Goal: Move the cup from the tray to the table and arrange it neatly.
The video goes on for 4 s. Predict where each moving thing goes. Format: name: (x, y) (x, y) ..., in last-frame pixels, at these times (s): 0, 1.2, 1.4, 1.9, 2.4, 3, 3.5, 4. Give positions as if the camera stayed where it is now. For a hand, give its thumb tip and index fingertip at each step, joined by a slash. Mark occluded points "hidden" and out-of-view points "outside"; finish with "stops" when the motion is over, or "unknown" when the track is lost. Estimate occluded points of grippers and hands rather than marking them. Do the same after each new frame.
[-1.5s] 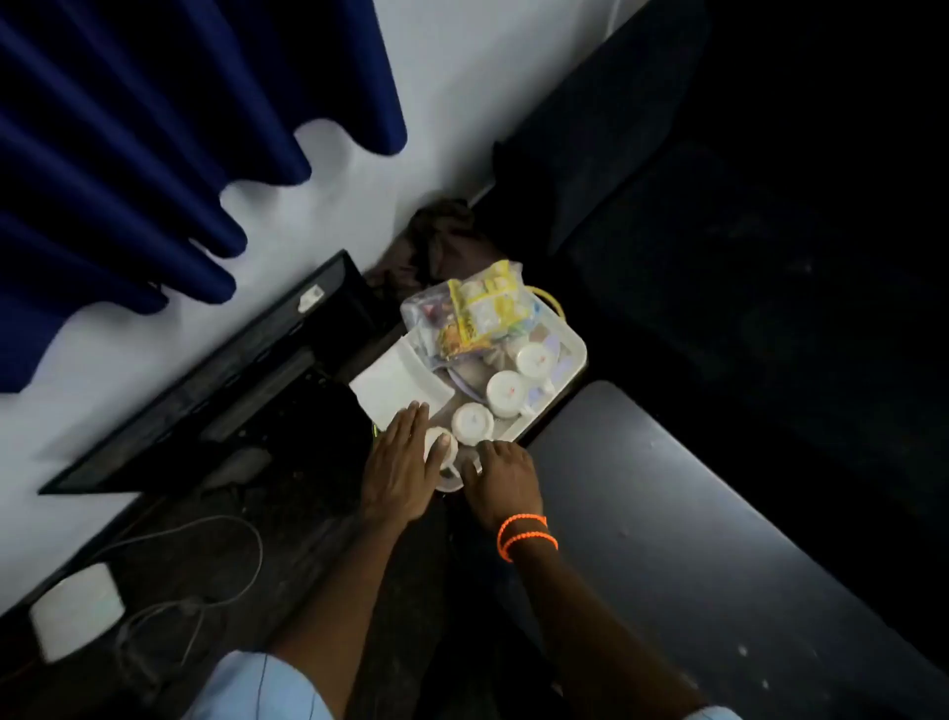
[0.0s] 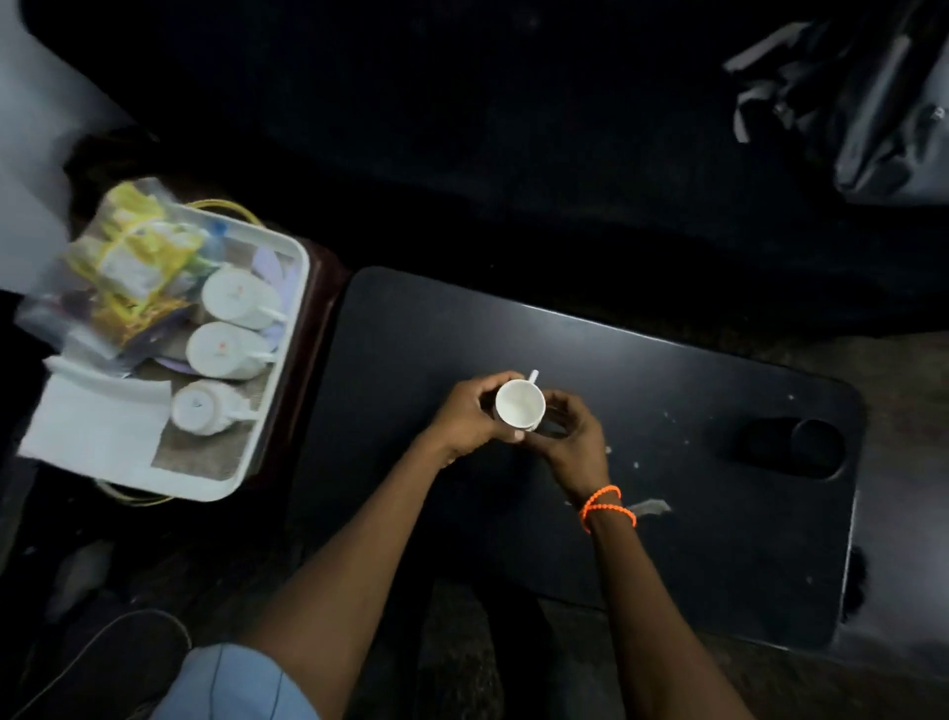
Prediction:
small white patterned cup: (519, 404) (578, 468) stops
small white patterned cup: (205, 407) (205, 407) (205, 407) (190, 422) (442, 441) (533, 474) stops
left hand: (517, 444)/(522, 388) (294, 453)/(286, 416) (165, 428)/(152, 427) (166, 411)/(192, 405) (450, 471)/(434, 421) (531, 497)/(544, 443) (383, 435)/(381, 391) (157, 314)/(206, 332)
right hand: (518, 442)/(538, 404) (404, 486)/(416, 487) (250, 437)/(264, 424) (193, 415)/(205, 405) (454, 462)/(464, 440) (533, 492)/(545, 481) (421, 485)/(417, 498) (205, 354)/(245, 327)

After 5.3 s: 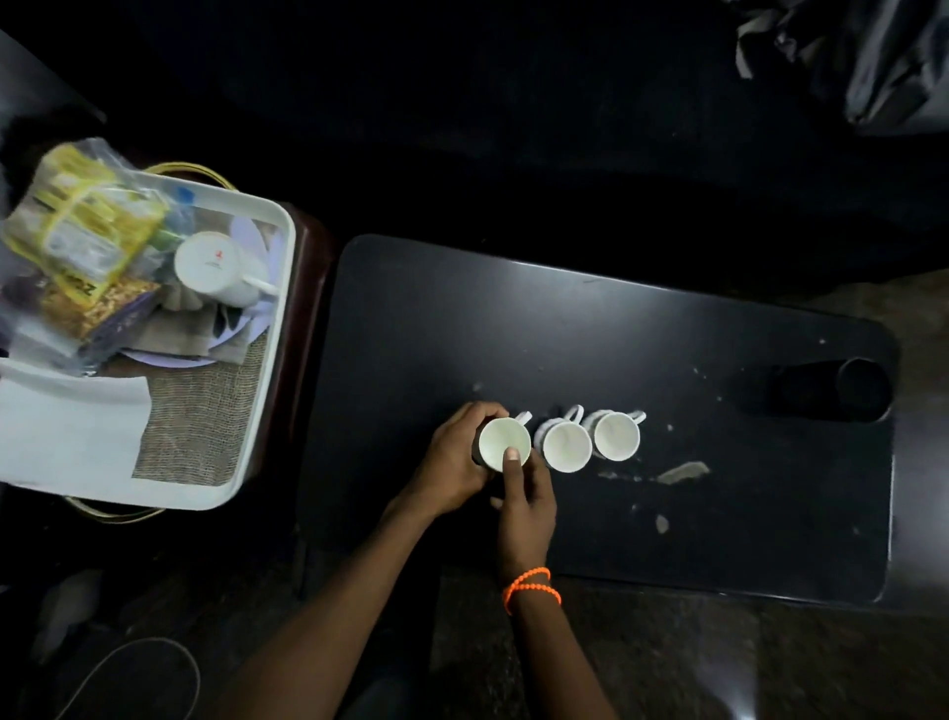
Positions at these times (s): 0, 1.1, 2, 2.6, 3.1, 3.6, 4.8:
small white patterned cup: (614, 435) (614, 435) (614, 435) (614, 435) (614, 434) (625, 460) (625, 536)
plain white mug: (215, 267) (222, 268) (427, 359) (461, 405) stops
left hand: (505, 463)/(506, 421) (174, 257)/(213, 278) (435, 393)/(409, 322) (466, 436)/(460, 374) (583, 520)/(609, 481) (629, 505)/(614, 457) (615, 592)/(606, 521)
right hand: (513, 449)/(518, 436) (210, 301)/(251, 250) (459, 330)/(438, 343) (487, 349)/(477, 379) (630, 413)/(621, 411) (667, 440)/(646, 448) (667, 520)/(637, 516)

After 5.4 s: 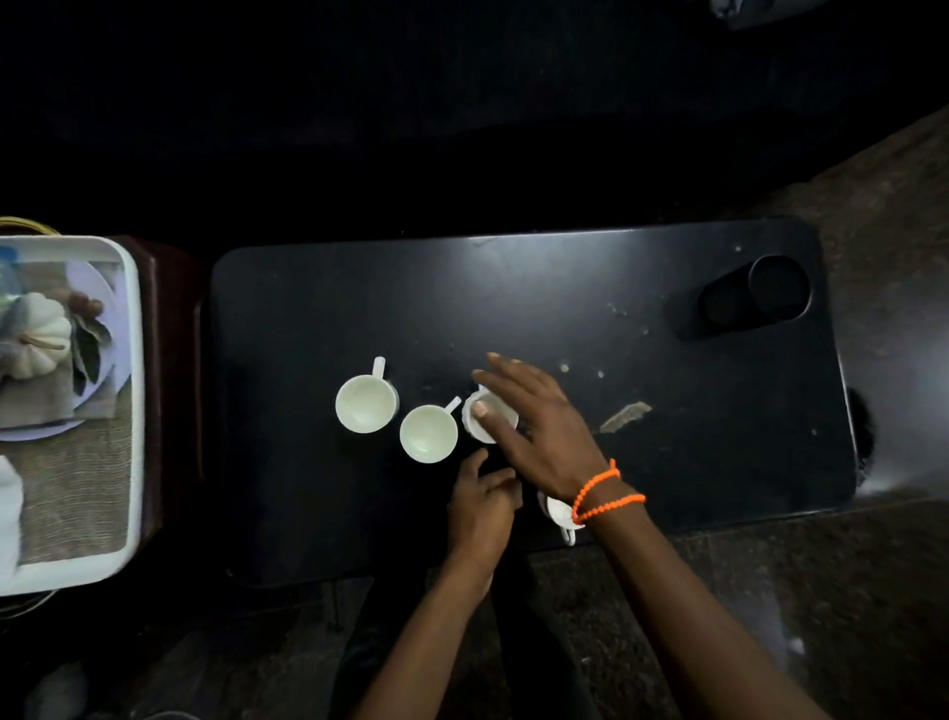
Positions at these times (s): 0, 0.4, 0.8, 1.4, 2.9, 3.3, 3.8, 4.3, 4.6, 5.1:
small white patterned cup: (488, 416) (487, 416) (489, 414) (554, 389) stops
plain white mug: (429, 434) (429, 434) (429, 434) (429, 434) (423, 409) (437, 387) stops
plain white mug: (366, 402) (366, 402) (366, 402) (366, 402) (366, 402) (366, 402) (373, 391) (356, 407) (361, 439) (465, 502)
left hand: (513, 491)/(496, 451) (502, 482)/(476, 439) (513, 466)/(495, 407) (565, 439)/(558, 375) (429, 436)/(426, 394) (437, 417)/(445, 394) (361, 402)/(373, 376) (315, 415)/(333, 356) (345, 482)/(353, 412) (469, 540)/(451, 478)
right hand: (480, 408)/(477, 375) (507, 396)/(501, 392) (510, 383)/(493, 387) (587, 358)/(556, 375) (438, 373)/(428, 384) (449, 350)/(439, 363) (461, 415)/(432, 444) (388, 399)/(367, 402) (386, 420)/(368, 415) (483, 479)/(476, 471)

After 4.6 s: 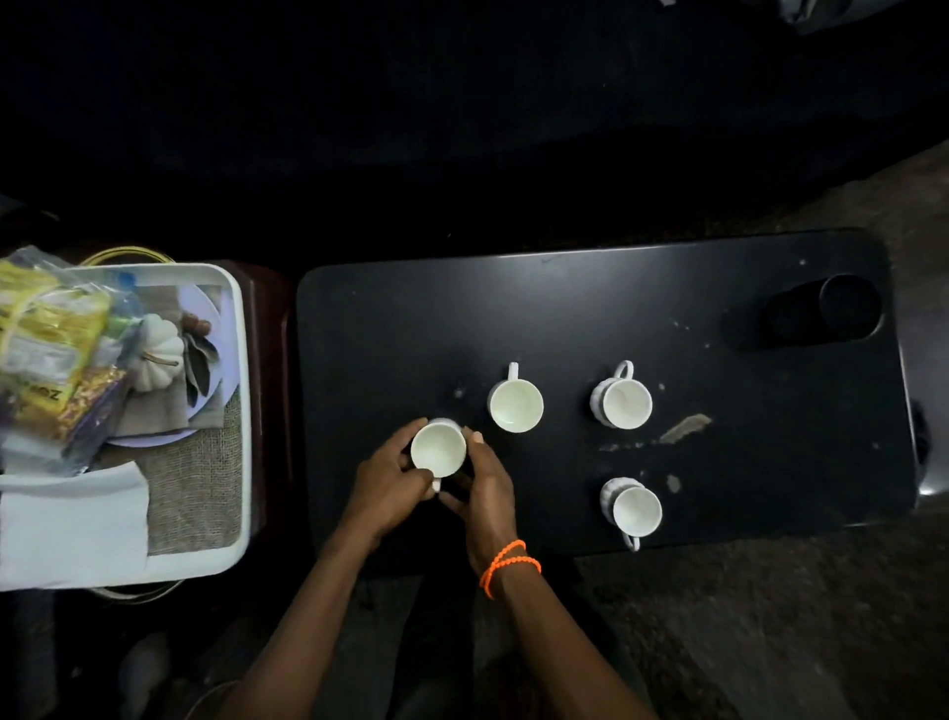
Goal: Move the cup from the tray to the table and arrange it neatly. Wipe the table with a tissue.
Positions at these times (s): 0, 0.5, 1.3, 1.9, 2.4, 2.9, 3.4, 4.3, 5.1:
plain white mug: (439, 448) (536, 509) (540, 518) stops
white paper tissues: (73, 524) (73, 524) (73, 524) (73, 524) (73, 524) (73, 524) (73, 524) (46, 517) (394, 357)
left hand: (431, 490)/(435, 424) (546, 547)/(524, 487) (569, 541)/(522, 477) (555, 449)/(475, 402) (548, 420)/(511, 374) (534, 411)/(467, 372) (264, 421)/(204, 413) (92, 531)/(27, 542) (358, 332)/(370, 343)
right hand: (469, 434)/(449, 429) (560, 491)/(547, 481) (616, 522)/(648, 503) (607, 432)/(663, 405) (593, 413)/(625, 375) (583, 411)/(640, 366) (352, 410)/(372, 346) (89, 495)/(89, 481) (416, 353)/(419, 337)

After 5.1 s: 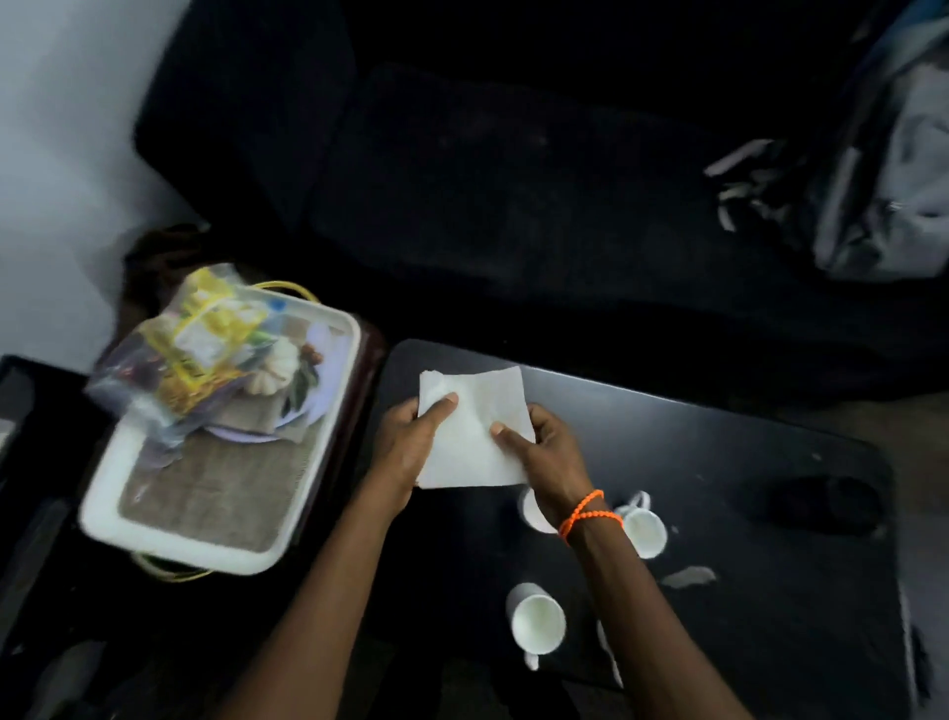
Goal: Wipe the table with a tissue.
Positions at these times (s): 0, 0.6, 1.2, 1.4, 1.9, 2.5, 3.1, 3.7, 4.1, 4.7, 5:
white paper tissues: (473, 428) (716, 516) (901, 530) (892, 525) (869, 507) (878, 508) (843, 562) (780, 622) (769, 603) stops
black cylindrical holder: (827, 505) (827, 505) (827, 505) (827, 505) (827, 505) (824, 500) (787, 554) (730, 614) (718, 593) stops
left hand: (455, 400)/(456, 410) (686, 492)/(682, 493) (885, 538)/(885, 508) (878, 536)/(865, 495) (842, 507)/(796, 470) (811, 484)/(802, 460) (790, 573)/(801, 519) (750, 657)/(741, 573) (726, 620)/(730, 564) (458, 409)/(459, 387) (258, 369)/(259, 356)
right hand: (493, 429)/(496, 418) (747, 530)/(759, 516) (930, 562)/(921, 531) (928, 541)/(915, 517) (899, 507)/(906, 493) outside/(891, 503) (942, 557)/(836, 544) (879, 617)/(777, 599) (906, 614)/(819, 600) (537, 346)/(532, 346) (307, 324)/(320, 332)

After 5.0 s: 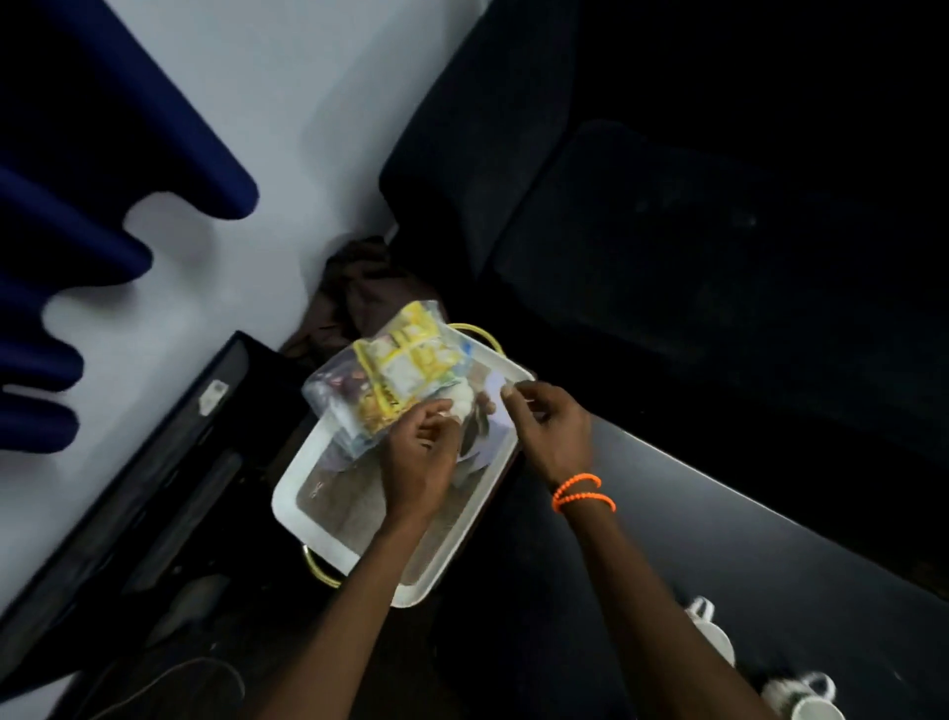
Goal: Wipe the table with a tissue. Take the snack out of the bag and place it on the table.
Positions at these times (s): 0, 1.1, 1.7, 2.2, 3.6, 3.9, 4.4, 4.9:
clear zip bag of snacks: (390, 374) (504, 425) (589, 546) (637, 543) (597, 520) (616, 525) (620, 529) (536, 542)
small green snack packet: hidden hidden hidden hidden (670, 502) (687, 526) (687, 526) hidden
yellow snack packet: (408, 358) (544, 390) (619, 500) (629, 508) (595, 498) (607, 503) (615, 503) (628, 501)
left hand: (452, 422)/(456, 409) (426, 448)/(432, 423) (571, 526)/(580, 505) (587, 497)/(585, 500) (536, 478)/(541, 463) (560, 484)/(571, 462) (553, 500)/(557, 473) (479, 492)/(482, 479)
right hand: (505, 389)/(510, 395) (549, 374)/(499, 379) (638, 491)/(617, 485) (720, 550)/(725, 541) (683, 531)/(683, 523) (746, 496)/(744, 491) (569, 485)/(579, 472) (664, 509)/(664, 466)

